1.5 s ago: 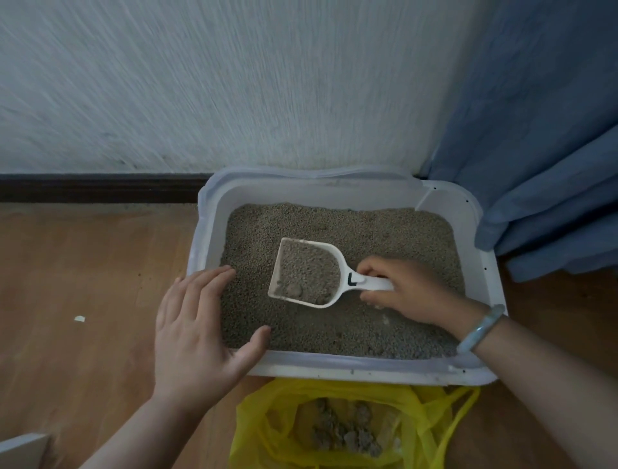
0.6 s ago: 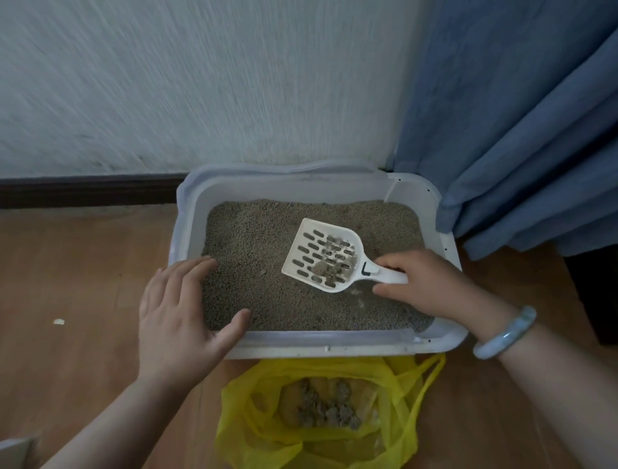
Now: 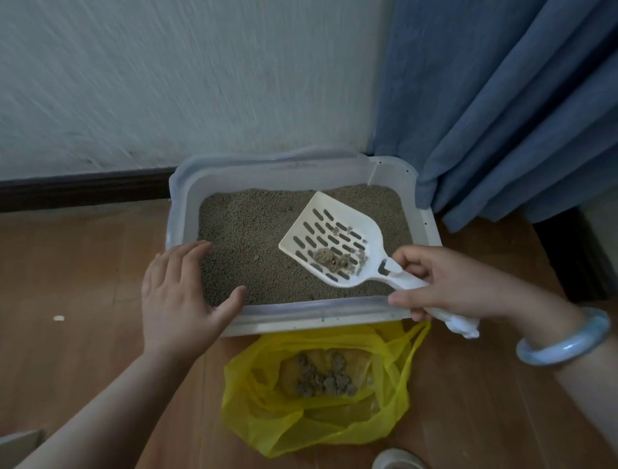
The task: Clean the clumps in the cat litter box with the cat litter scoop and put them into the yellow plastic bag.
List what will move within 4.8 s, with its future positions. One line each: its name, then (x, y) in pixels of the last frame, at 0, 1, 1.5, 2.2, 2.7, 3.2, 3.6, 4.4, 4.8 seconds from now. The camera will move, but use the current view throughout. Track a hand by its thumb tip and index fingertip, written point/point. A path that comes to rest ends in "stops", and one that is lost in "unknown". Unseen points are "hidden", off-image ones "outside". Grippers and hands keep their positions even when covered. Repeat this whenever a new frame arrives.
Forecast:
white slotted litter scoop: (359, 253) (334, 373) (339, 392) (347, 281) (338, 219) (321, 253) (375, 246) (347, 272) (291, 278)
left hand: (239, 284)/(206, 251) (239, 284)/(206, 249) (239, 282)/(206, 248) (238, 283)/(206, 247) (241, 283)/(209, 251) (241, 283)/(209, 253) (232, 256)/(198, 228) (237, 260)/(193, 228) (234, 257)/(192, 227)
right hand: (387, 302)/(387, 283) (369, 384)/(360, 386) (382, 396)/(375, 372) (383, 344)/(365, 311) (352, 261)/(352, 235) (353, 246)/(339, 235) (396, 228)/(392, 232) (383, 252)/(374, 255) (321, 259)/(314, 265)

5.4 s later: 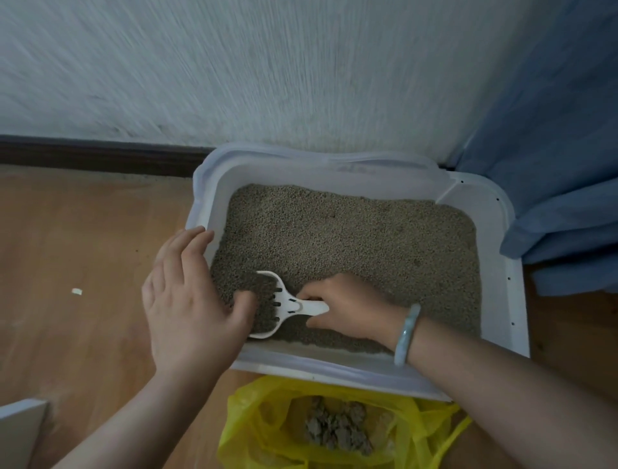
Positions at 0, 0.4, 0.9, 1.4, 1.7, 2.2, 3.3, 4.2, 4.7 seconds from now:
white slotted litter scoop: (278, 306) (306, 289) (343, 258) (341, 275) (347, 281) (381, 282) (362, 452) outside (376, 349)
right hand: (304, 320)/(295, 297) (341, 317)/(331, 290) (371, 300)/(363, 276) (375, 310)/(370, 284) (380, 318)/(374, 294) (412, 338)/(403, 307) outside/(395, 447) outside/(400, 457) (426, 416)/(397, 384)

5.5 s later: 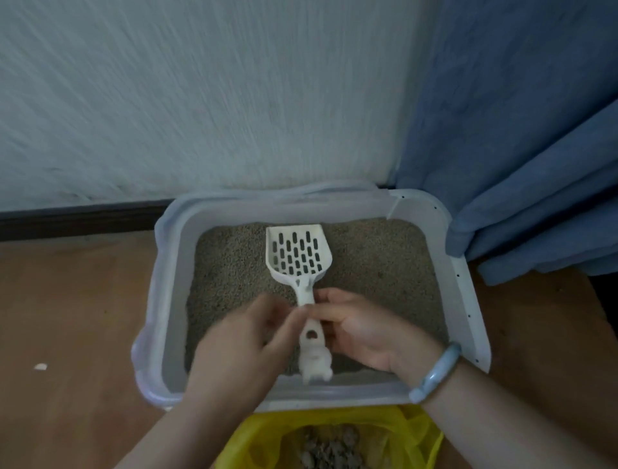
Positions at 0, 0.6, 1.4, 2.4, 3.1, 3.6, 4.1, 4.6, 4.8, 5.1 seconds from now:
white slotted litter scoop: (302, 276) (269, 256) (319, 250) (359, 252) (328, 252) (320, 279) (337, 317) (323, 373) (313, 441) outside
left hand: (308, 306)/(295, 312) (243, 284)/(244, 266) (298, 247)/(306, 235) (330, 268)/(334, 253) (294, 281)/(294, 270) (283, 303)/(280, 287) (290, 355)/(292, 334) (272, 435)/(280, 413) outside/(270, 454) outside
right hand: (300, 309)/(291, 302) (364, 300)/(356, 288) (417, 313)/(413, 284) (416, 306)/(421, 274) (415, 307)/(419, 273) (416, 308)/(420, 277) (414, 322)/(423, 299) (408, 354)/(408, 333) (399, 375)/(391, 374) (404, 399)/(398, 393)

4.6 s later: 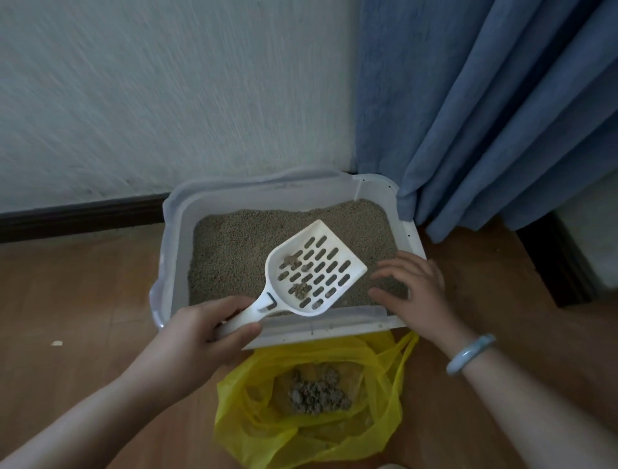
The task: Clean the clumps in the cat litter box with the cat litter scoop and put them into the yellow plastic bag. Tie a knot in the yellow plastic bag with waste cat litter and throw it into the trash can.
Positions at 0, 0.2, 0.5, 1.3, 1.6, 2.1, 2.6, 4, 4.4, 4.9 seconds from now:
white slotted litter scoop: (297, 281) (293, 319) (283, 357) (290, 377) (304, 376) (308, 406) (296, 366) (312, 254) stops
left hand: (263, 329)/(269, 315) (249, 371)/(262, 341) (229, 419)/(242, 385) (253, 432)/(248, 396) (264, 405)/(258, 407) (262, 430)/(249, 399) (240, 398)/(237, 378) (296, 280)/(293, 256) (309, 342)/(304, 310) (288, 417)/(282, 379)
right hand: (368, 288)/(370, 277) (362, 303)/(357, 305) (364, 314)/(361, 314) (360, 330)/(361, 312) (360, 329)/(362, 312) (360, 330)/(362, 312) (360, 331)/(361, 310) (359, 330)/(356, 307) (348, 333)/(350, 311) (353, 384)/(357, 358)

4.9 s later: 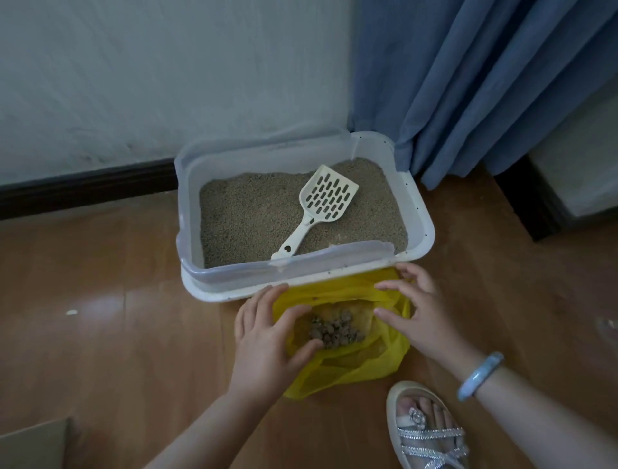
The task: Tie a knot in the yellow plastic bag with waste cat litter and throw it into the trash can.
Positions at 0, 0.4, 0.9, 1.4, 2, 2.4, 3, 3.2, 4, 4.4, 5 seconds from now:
yellow plastic bag: (338, 332) (338, 332) (353, 332) (367, 331) (387, 309) (394, 317) (388, 324) (380, 327) (373, 341) (371, 327) (357, 335)
left hand: (318, 340)/(307, 312) (290, 344)/(279, 311) (312, 355)/(310, 285) (349, 336)/(347, 313) (371, 256)/(375, 276) (410, 300)/(405, 255) (399, 289)/(385, 308) (391, 286)/(383, 301) (376, 281)/(363, 282) (354, 259)/(344, 269) (354, 269)/(341, 284)
right hand: (372, 310)/(374, 287) (384, 316)/(384, 295) (391, 319)/(383, 295) (397, 321)/(407, 256) (391, 277)/(392, 263) (394, 277)/(393, 269) (389, 278)/(372, 256) (377, 280)/(374, 274) (371, 294)/(376, 300) (389, 299)/(394, 304) (351, 315)/(363, 307)

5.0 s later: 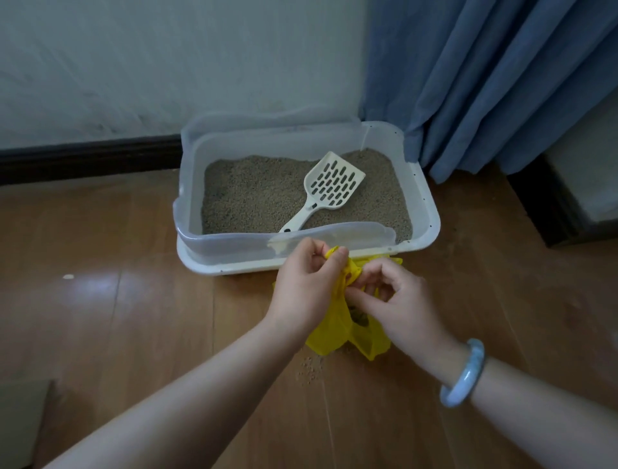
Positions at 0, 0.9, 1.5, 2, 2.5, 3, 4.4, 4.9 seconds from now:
yellow plastic bag: (346, 311) (366, 315) (361, 302) (364, 299) (366, 315) (368, 314) (379, 315) hidden
left hand: (349, 245)/(334, 259) (368, 285)/(347, 293) (353, 272)/(332, 279) (334, 215)/(335, 237) (373, 278)/(345, 293) (331, 299)/(302, 306) (385, 260)/(374, 264) unknown
right hand: (342, 293)/(355, 286) (362, 274)/(364, 257) (382, 237)/(376, 238) (381, 229)/(386, 231) (357, 276)/(363, 275) (390, 293)/(398, 294) (386, 249)/(368, 243) unknown

